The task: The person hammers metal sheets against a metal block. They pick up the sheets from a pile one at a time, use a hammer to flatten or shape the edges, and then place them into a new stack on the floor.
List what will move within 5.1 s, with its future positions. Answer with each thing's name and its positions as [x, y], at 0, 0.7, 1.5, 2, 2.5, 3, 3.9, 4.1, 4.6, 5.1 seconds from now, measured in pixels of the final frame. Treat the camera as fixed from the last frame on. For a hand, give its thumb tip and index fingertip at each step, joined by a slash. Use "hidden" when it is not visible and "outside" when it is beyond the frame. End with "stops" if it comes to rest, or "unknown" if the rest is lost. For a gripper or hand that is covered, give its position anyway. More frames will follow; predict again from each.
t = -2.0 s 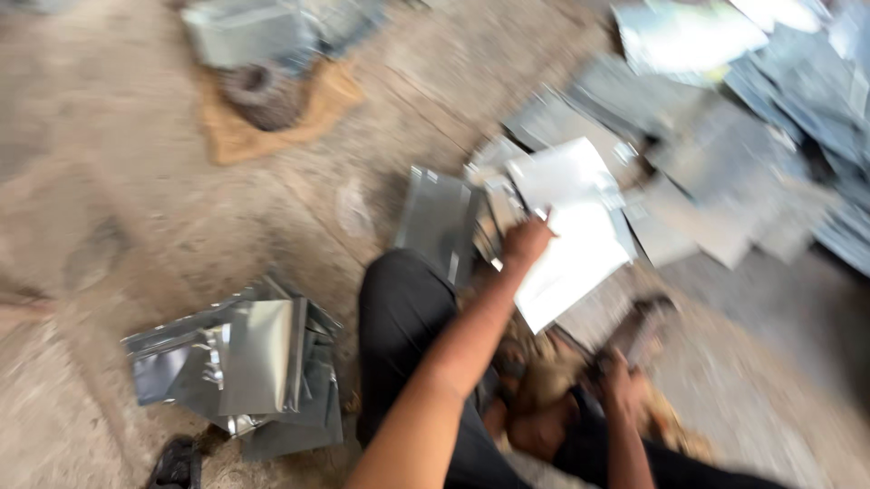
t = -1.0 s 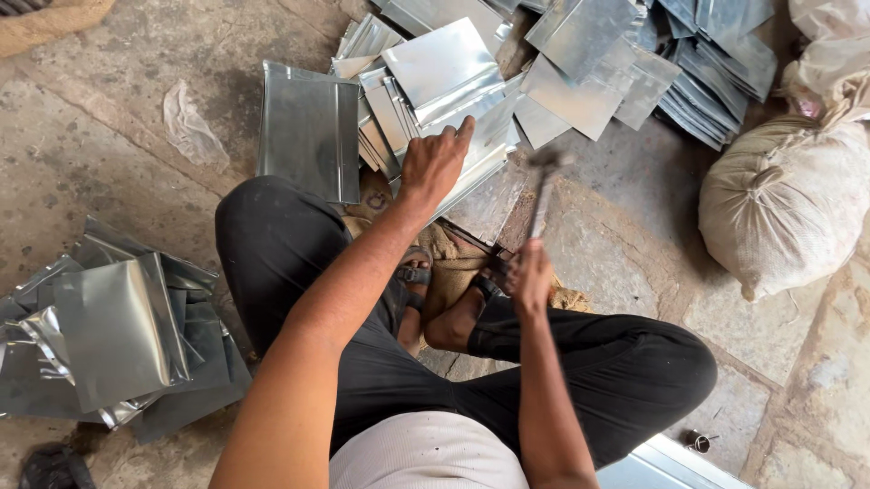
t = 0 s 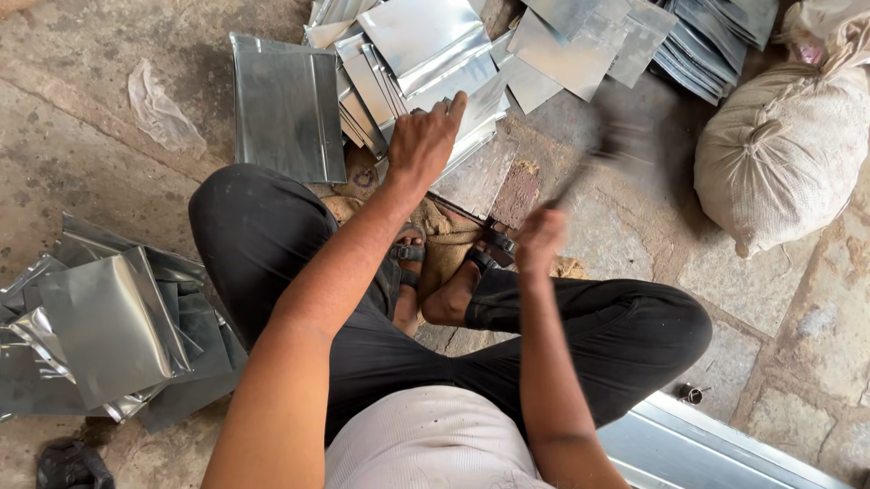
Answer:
hammer: [582, 170] [570, 176] [532, 186] [550, 173] [734, 181] [612, 161] [626, 171] [520, 175] [625, 175] [769, 225]
metal sheet with folded edge: [455, 125] [442, 138] [435, 143] [444, 143] [446, 142] [447, 137] [441, 132] [445, 139] [441, 139] [437, 132]
left hand: [440, 124]/[453, 91] [425, 116]/[414, 84] [416, 110]/[406, 88] [415, 117]/[401, 96] [413, 115]/[401, 94] [420, 126]/[403, 83] [424, 156]/[418, 83] [423, 150]/[415, 80] [424, 157]/[417, 88] [421, 142]/[403, 74]
right hand: [546, 210]/[531, 216] [541, 215]/[529, 223] [531, 221]/[518, 241] [541, 215]/[531, 228] [627, 217]/[595, 215] [580, 210]/[563, 222] [568, 218]/[554, 209] [521, 215]/[513, 232] [559, 213]/[544, 216] [680, 240]/[646, 219]

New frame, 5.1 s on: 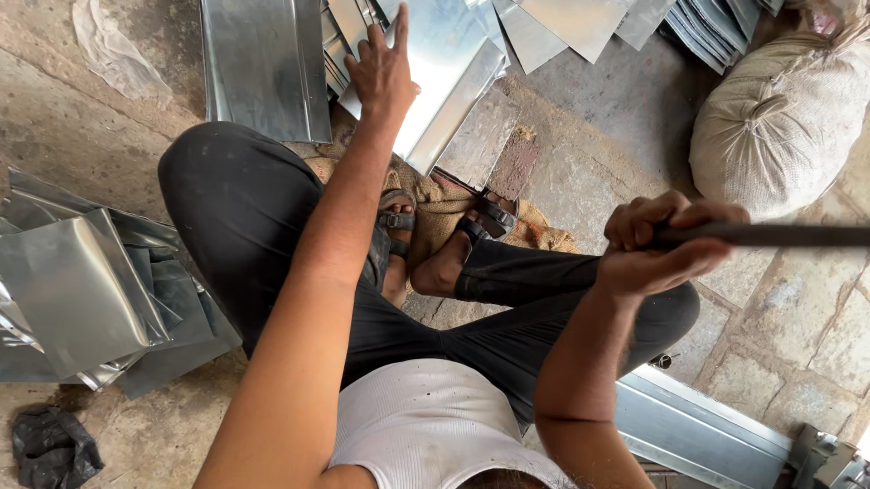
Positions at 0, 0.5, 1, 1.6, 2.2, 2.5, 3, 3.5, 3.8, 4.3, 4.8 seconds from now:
hammer: [795, 236] [633, 93] [505, 152] [505, 162] [636, 215] [551, 135] [476, 178] [666, 291] [521, 164] [472, 192] [627, 183]
metal sheet with folded edge: [432, 79] [433, 70] [442, 65] [440, 65] [446, 62] [434, 67] [438, 60] [438, 61] [438, 63] [428, 64] [427, 65]
left hand: [413, 88]/[397, 4] [415, 81]/[386, 11] [421, 74]/[389, 5] [417, 61]/[380, 14] [416, 49]/[384, 18] [410, 49]/[380, 21] [411, 40]/[386, 23] [406, 38]/[394, 34] [402, 39]/[385, 28] [395, 38]/[386, 34] [393, 38]/[384, 39]
right hand: [697, 241]/[661, 212] [601, 179]/[585, 186] [509, 198]/[503, 205] [516, 191]/[508, 200] [556, 217]/[558, 200] [552, 215]/[541, 221] [503, 227]/[499, 235] [555, 267]/[544, 253] [525, 231]/[519, 245] [494, 237]/[494, 246] [556, 233]/[534, 226]

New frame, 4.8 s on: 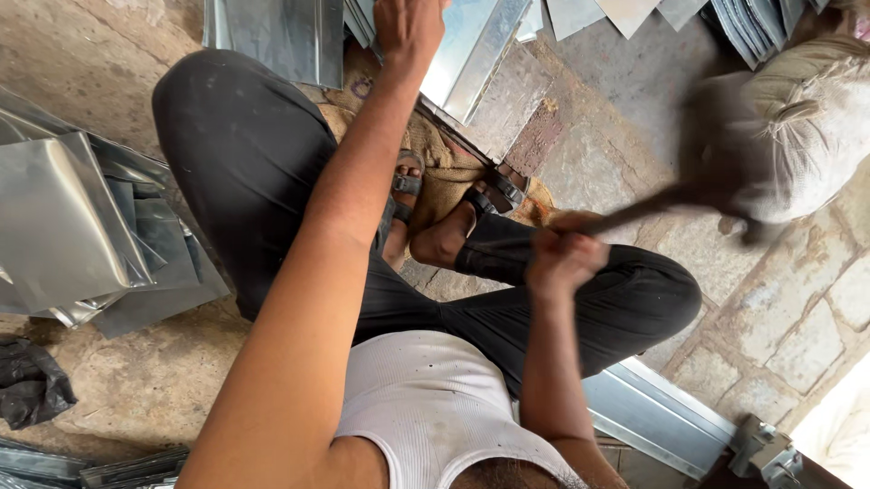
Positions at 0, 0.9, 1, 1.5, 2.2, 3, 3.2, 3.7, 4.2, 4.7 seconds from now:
hammer: [659, 201] [554, 140] [641, 147] [575, 130] [730, 145] [812, 284] [547, 161] [784, 265] [768, 194] [568, 150]
metal sheet with folded edge: [465, 35] [462, 31] [468, 31] [470, 31] [468, 47] [473, 61] [471, 58] [471, 71] [468, 72] [468, 81]
left hand: outside [445, 4]/outside [446, 4]/outside [449, 8]/outside [438, 23]/outside [447, 26]/outside [441, 31]/outside [439, 41]/outside [440, 34]/outside [437, 47]/outside
right hand: [577, 238]/[552, 226] [549, 196]/[531, 206] [599, 212]/[572, 214] [558, 194]/[537, 207] [643, 211]/[608, 210] [717, 276]/[693, 241] [539, 186]/[524, 206] [677, 258]/[652, 228] [680, 244]/[640, 231] [548, 206]/[533, 216]

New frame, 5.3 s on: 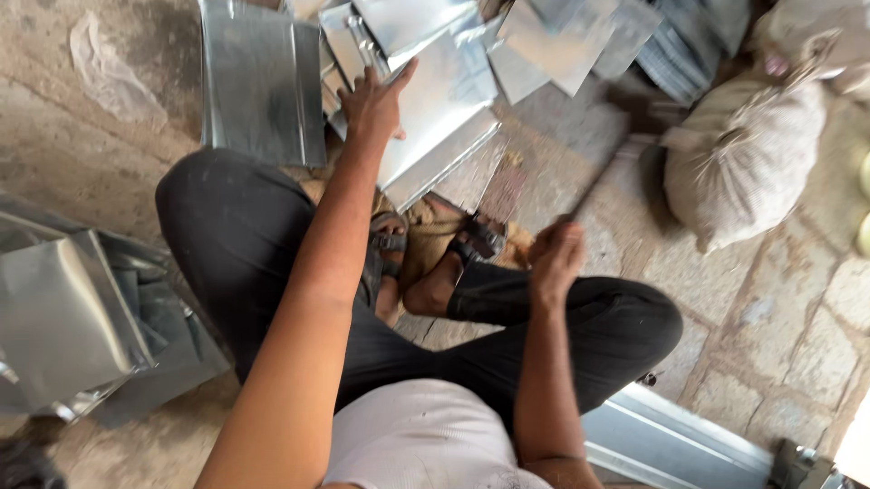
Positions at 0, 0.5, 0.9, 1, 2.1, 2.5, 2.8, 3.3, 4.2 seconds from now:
hammer: [605, 170] [557, 163] [506, 185] [527, 184] [465, 206] [483, 208] [502, 208] [781, 331] [535, 175]
metal sheet with folded edge: [427, 122] [432, 113] [435, 117] [439, 119] [437, 116] [438, 115] [399, 137] [406, 128] [424, 142]
left hand: [402, 140]/[410, 63] [406, 134]/[416, 63] [406, 132]/[420, 66] [405, 131]/[420, 65] [407, 128]/[419, 65] [414, 125]/[404, 53] [383, 125]/[391, 69] [374, 100]/[395, 60] [473, 120]/[485, 103]
right hand: [579, 226]/[552, 239] [541, 229]/[530, 237] [508, 233]/[500, 240] [524, 237]/[510, 251] [474, 245]/[474, 258] [479, 249]/[471, 260] [496, 248]/[487, 262] [707, 312]/[713, 272] [525, 211]/[539, 188]

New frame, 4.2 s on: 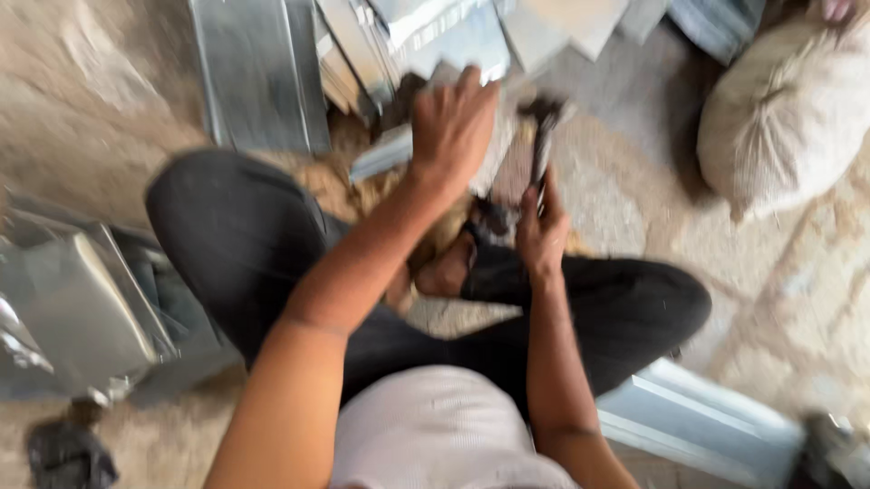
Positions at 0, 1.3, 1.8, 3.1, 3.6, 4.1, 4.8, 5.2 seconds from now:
hammer: [541, 152] [514, 123] [526, 114] [519, 142] [517, 139] [520, 137] [529, 143] [518, 134]
metal sheet with folded edge: [415, 125] [400, 129] [390, 126] [398, 99] [402, 105] [398, 106] [413, 110] [406, 99]
left hand: [467, 97]/[479, 77] [453, 68]/[450, 58] [452, 63]/[449, 52] [374, 51]/[378, 24] [370, 60]/[369, 32] [367, 60]/[368, 32] [373, 75]/[377, 42] [366, 60]/[371, 24]
right hand: [530, 193]/[545, 167] [514, 150]/[528, 127] [528, 163]/[543, 134] [521, 167]/[531, 154] [523, 163]/[521, 159] [520, 173]/[527, 159] [516, 168]/[528, 149] [521, 162]/[531, 149]

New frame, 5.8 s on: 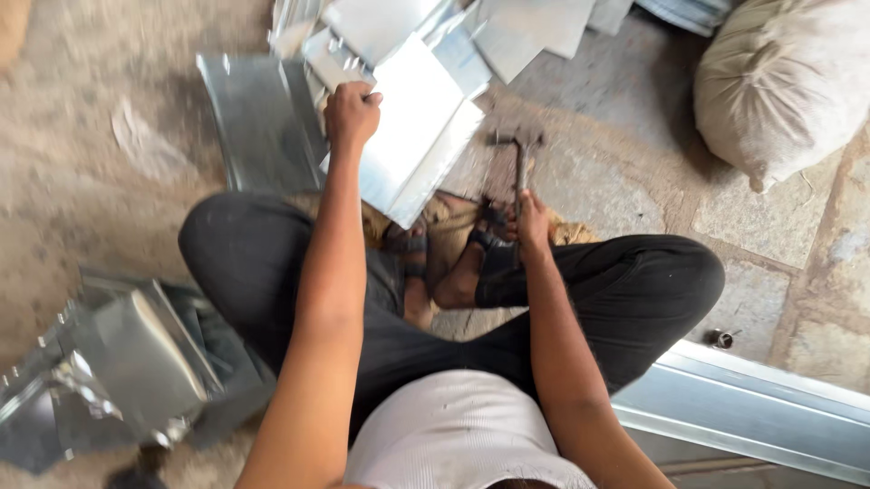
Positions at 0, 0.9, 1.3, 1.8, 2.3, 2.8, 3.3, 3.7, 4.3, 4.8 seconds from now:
hammer: [521, 177] [511, 193] [514, 189] [512, 181] [529, 166] [520, 177] [512, 177] [509, 181] [755, 272] [720, 181]
metal sheet with folded edge: [405, 129] [449, 140] [440, 130] [426, 115] [425, 115] [427, 114] [429, 111] [428, 107] [434, 100] [437, 105]
left hand: [381, 93]/[374, 92] [383, 169]/[391, 142] [468, 205]/[490, 153] [450, 119]/[434, 93] [443, 117]/[434, 87] [435, 108]/[425, 79] stops
right hand: [524, 190]/[511, 193] [547, 191]/[509, 190] [537, 187]/[505, 208] [499, 188]/[495, 199] [517, 192]/[512, 207] [514, 213]/[507, 224] [510, 214]/[503, 231] [510, 213]/[507, 233] [629, 230]/[600, 220] [654, 226]/[618, 213]

